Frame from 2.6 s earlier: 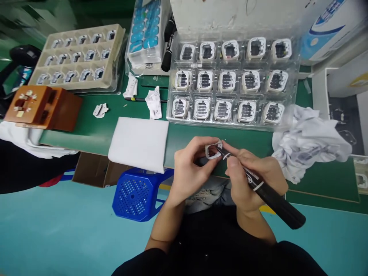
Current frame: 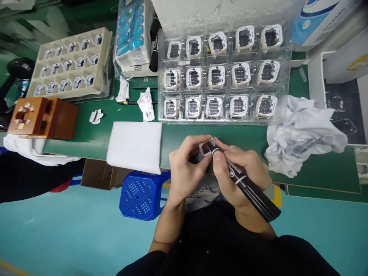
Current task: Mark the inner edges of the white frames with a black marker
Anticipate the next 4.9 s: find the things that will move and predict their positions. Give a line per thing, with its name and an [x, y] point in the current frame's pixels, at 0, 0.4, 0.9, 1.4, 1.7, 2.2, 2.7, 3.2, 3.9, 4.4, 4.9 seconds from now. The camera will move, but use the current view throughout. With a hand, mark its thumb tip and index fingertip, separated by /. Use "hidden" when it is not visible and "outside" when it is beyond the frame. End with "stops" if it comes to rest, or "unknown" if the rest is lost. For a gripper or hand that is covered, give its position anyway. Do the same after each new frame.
black marker: [247, 186] [249, 185] [244, 183] [244, 182] [244, 183] [254, 186] [252, 181] [258, 182] [259, 182] [258, 177] [249, 180]
white square frame: [207, 147] [206, 146] [207, 147] [206, 147] [206, 147] [207, 147] [208, 148] [212, 146] [170, 52] [181, 47] hidden
left hand: [213, 152]/[210, 139] [220, 153]/[209, 138] [224, 154]/[208, 139] [220, 152]/[209, 139] [222, 153]/[208, 139] [225, 162]/[208, 138] [223, 159]/[209, 139] [226, 158]/[214, 136] [180, 59]/[166, 36] [190, 47]/[186, 37] [198, 54]/[192, 44]
right hand: [214, 153]/[217, 159] [216, 153]/[220, 161] [213, 152]/[217, 160] [212, 153]/[217, 161] [213, 154]/[218, 162] [217, 157]/[219, 171] [218, 154]/[225, 161] [225, 154]/[231, 159] [240, 153]/[241, 164] [234, 153]/[238, 163] [232, 155]/[237, 163]

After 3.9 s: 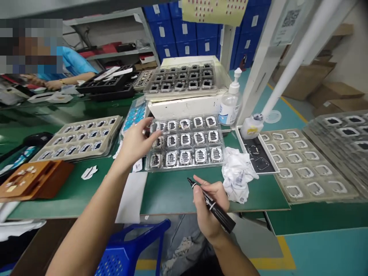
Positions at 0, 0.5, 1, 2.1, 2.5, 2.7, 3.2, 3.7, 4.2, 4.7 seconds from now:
black marker: [212, 205] [212, 201] [207, 205] hidden hidden hidden [199, 202] [193, 201] stops
white square frame: [155, 126] [163, 123] hidden hidden hidden hidden [155, 126] stops
white square frame: [172, 125] [172, 125] [168, 122] [182, 179] [185, 180] [178, 179] [170, 184] [172, 184] stops
left hand: [160, 131]/[153, 120] [167, 124]/[166, 118] [173, 125]/[170, 121] [192, 185]/[187, 168] [193, 185]/[189, 169] [190, 187]/[186, 168] [180, 190]/[172, 175] [177, 189]/[175, 178] stops

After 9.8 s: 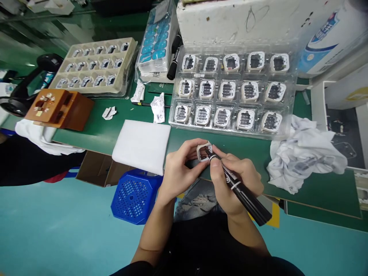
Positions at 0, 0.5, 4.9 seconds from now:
white square frame: [204, 152] [206, 153] [210, 59]
white square frame: [231, 63] [231, 63] [215, 145]
left hand: [211, 160]/[207, 143] [216, 164]/[208, 143] [229, 166]/[222, 137]

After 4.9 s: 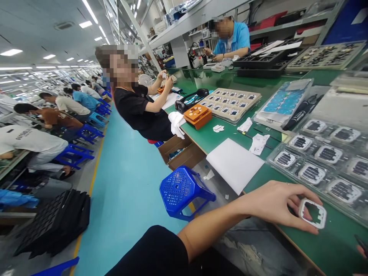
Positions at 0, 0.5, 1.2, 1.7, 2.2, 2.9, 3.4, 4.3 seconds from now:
white square frame: [312, 213] [313, 213] [302, 211] [302, 213] [303, 212] [302, 213] [304, 214] [301, 212]
left hand: [334, 252]/[323, 211] [333, 249]/[324, 210] [308, 229]/[309, 206] [306, 225]/[311, 211] [311, 227]/[312, 211] [306, 224]/[313, 211] [304, 223]/[314, 212] [306, 224]/[311, 210]

